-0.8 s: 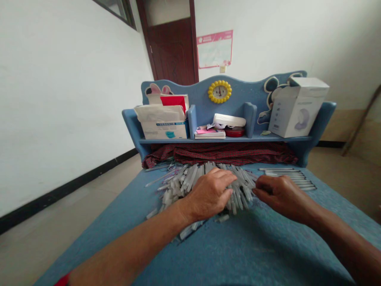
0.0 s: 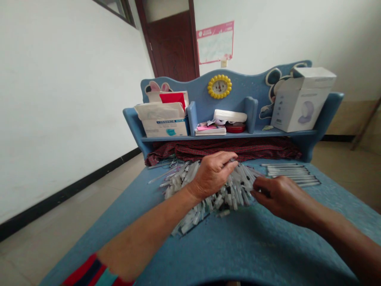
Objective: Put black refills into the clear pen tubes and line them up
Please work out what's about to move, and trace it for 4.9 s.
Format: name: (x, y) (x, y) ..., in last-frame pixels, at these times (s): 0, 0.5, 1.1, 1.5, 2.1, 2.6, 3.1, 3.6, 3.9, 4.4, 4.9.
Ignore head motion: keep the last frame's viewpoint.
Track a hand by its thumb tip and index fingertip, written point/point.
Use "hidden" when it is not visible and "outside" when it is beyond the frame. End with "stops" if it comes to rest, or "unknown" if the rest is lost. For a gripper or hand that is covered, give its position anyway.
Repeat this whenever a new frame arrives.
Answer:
clear pen tube: (230, 162) (186, 160) (179, 158) (178, 159) (185, 163) (189, 168) (205, 197) (209, 201) (211, 200) (209, 209) (208, 212)
black pen refill: (197, 223) (197, 223) hidden hidden (195, 232) (225, 192) (226, 192) (228, 194) hidden hidden hidden
left hand: (237, 164)/(240, 160) (197, 163)/(196, 153) (184, 164)/(186, 149) (185, 164)/(188, 157) (191, 168)/(193, 168) (197, 174)/(198, 171) (215, 204)/(211, 206) (218, 210)/(209, 219) (224, 211)/(219, 218) (220, 194)/(218, 198) (223, 201)/(220, 207)
right hand: (253, 193)/(261, 199) (247, 209)/(252, 211) (213, 236)/(208, 243) (207, 233)/(205, 238) (215, 226)/(211, 231) (231, 195)/(235, 200) (243, 191)/(249, 202) (246, 191)/(247, 201) (231, 199)/(235, 206) (244, 219)/(240, 224) (242, 217)/(241, 225)

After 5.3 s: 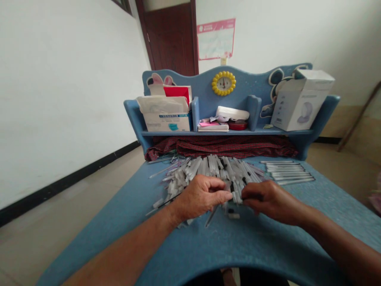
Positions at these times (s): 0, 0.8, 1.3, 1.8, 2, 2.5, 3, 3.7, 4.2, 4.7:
clear pen tube: (215, 209) (224, 217) (225, 220) (224, 218) (225, 217) (225, 199) (217, 177) (221, 180) stops
small black pen tip: (238, 208) (254, 202) (251, 204) (249, 204) (247, 205) (238, 193) (231, 172) hidden hidden hidden
left hand: (233, 198)/(226, 206) (243, 220)/(226, 222) (244, 224)/(234, 229) (243, 222)/(233, 227) (242, 222)/(232, 227) (237, 203)/(226, 210) (226, 180)/(218, 182) (225, 183)/(219, 185) stops
right hand: (245, 203)/(244, 207) (255, 209)/(254, 202) (251, 213)/(252, 205) (250, 211)/(249, 206) (249, 212)/(248, 206) (240, 198)/(239, 196) (232, 175)/(229, 174) (231, 171)/(238, 186) (230, 175)/(233, 182) (229, 175)/(240, 189)

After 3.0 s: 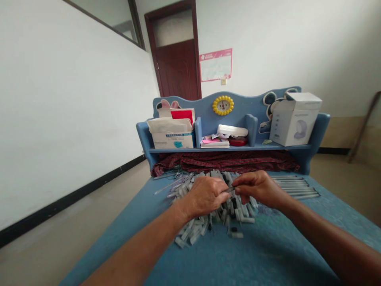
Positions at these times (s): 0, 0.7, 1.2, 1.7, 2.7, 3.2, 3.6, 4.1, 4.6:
clear pen tube: (220, 193) (225, 197) (225, 195) (225, 197) (222, 193) (222, 194) (224, 192) (210, 175) (209, 176)
clear pen cap: (237, 235) (237, 235) (237, 235) (237, 235) (237, 235) (237, 235) (237, 235) (234, 223) (232, 211)
left hand: (229, 196)/(222, 199) (228, 199)/(223, 202) (228, 198)/(223, 201) (229, 200)/(223, 202) (220, 197)/(218, 196) (220, 198)/(218, 198) (220, 194)/(220, 193) (217, 176)/(212, 177) (215, 175)/(210, 177)
right hand: (235, 191)/(232, 191) (234, 187)/(241, 202) (233, 191)/(236, 198) (232, 191)/(243, 206) (235, 183)/(247, 200) (238, 186)/(246, 198) (240, 182)/(248, 197) (244, 241)/(243, 235) (234, 215)/(239, 223)

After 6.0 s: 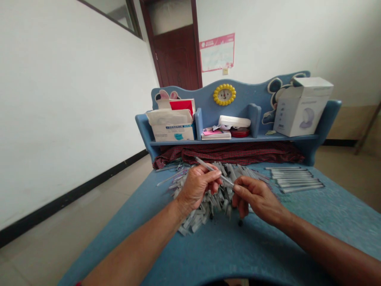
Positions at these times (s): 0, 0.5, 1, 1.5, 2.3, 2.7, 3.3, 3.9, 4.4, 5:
clear pen tube: (215, 172) (216, 176) (217, 174) (227, 178) hidden hidden hidden (302, 186) stops
left hand: (223, 172)/(219, 175) (224, 175)/(220, 177) (224, 172)/(219, 175) (226, 168)/(221, 179) (239, 189)/(232, 203) (239, 195)/(231, 203) (246, 223)/(242, 223) (233, 199)/(236, 200) (230, 189)/(232, 184) (231, 190)/(238, 178)
right hand: (232, 186)/(235, 195) (231, 189)/(234, 197) (232, 188)/(235, 200) (244, 179)/(231, 178) (303, 169)/(297, 171) (295, 179)/(290, 179) (294, 180)/(287, 181) (248, 195)/(250, 196) (242, 195)/(247, 199) (255, 180)/(255, 182)

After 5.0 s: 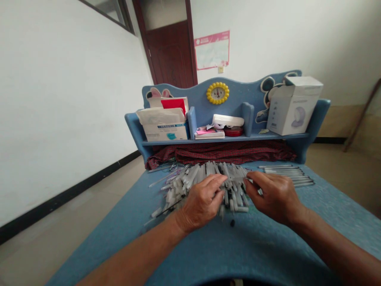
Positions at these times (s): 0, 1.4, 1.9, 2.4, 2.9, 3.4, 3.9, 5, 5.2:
clear pen tube: (229, 180) (214, 176) (213, 177) (210, 177) (218, 182) (216, 187) (220, 182) (223, 188) (223, 189)
black pen refill: hidden hidden hidden (250, 164) (250, 164) (236, 175) (227, 178) hidden hidden
small black pen tip: (232, 223) (232, 223) (232, 223) (232, 223) (232, 223) (232, 223) (232, 223) (240, 180) (240, 178)
left hand: (222, 191)/(230, 179) (213, 181)/(216, 179) (214, 181)/(217, 178) (210, 179)/(213, 179) (215, 188)/(219, 188) (217, 189)/(219, 192) (217, 187)/(221, 189) (222, 192)/(223, 194) (223, 196)/(225, 199)
right hand: (247, 181)/(247, 183) (224, 189)/(223, 184) (228, 182)/(227, 182) (271, 148)/(269, 158) (271, 148)/(269, 157) (259, 154)/(258, 162) (233, 180)/(229, 181) (241, 182)/(239, 181) (242, 179)/(239, 177)

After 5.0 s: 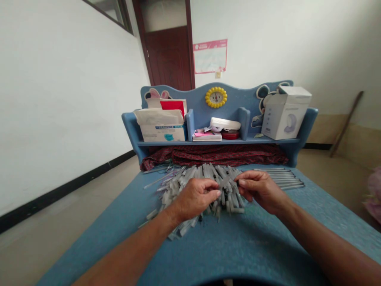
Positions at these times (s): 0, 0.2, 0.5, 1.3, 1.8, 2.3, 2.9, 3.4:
clear pen tube: (220, 189) (221, 190) (222, 190) (224, 192) (224, 193) (224, 194) (223, 198) (223, 202)
small black pen tip: (238, 182) (238, 180) (238, 178) (236, 180) (234, 181) (233, 185) (233, 188) hidden
left hand: (219, 193)/(221, 195) (221, 197)/(222, 200) (221, 198)/(223, 202) (223, 200)/(224, 203) (225, 201)/(224, 205) (224, 204)/(223, 207) (223, 207)/(221, 208) (221, 210)/(221, 212)
right hand: (239, 183)/(236, 183) (239, 180)/(236, 179) (240, 179)/(236, 177) (238, 180)/(233, 178) (236, 182)/(231, 180) (234, 187)/(231, 185) (234, 190)/(233, 191) (230, 192)/(241, 206)

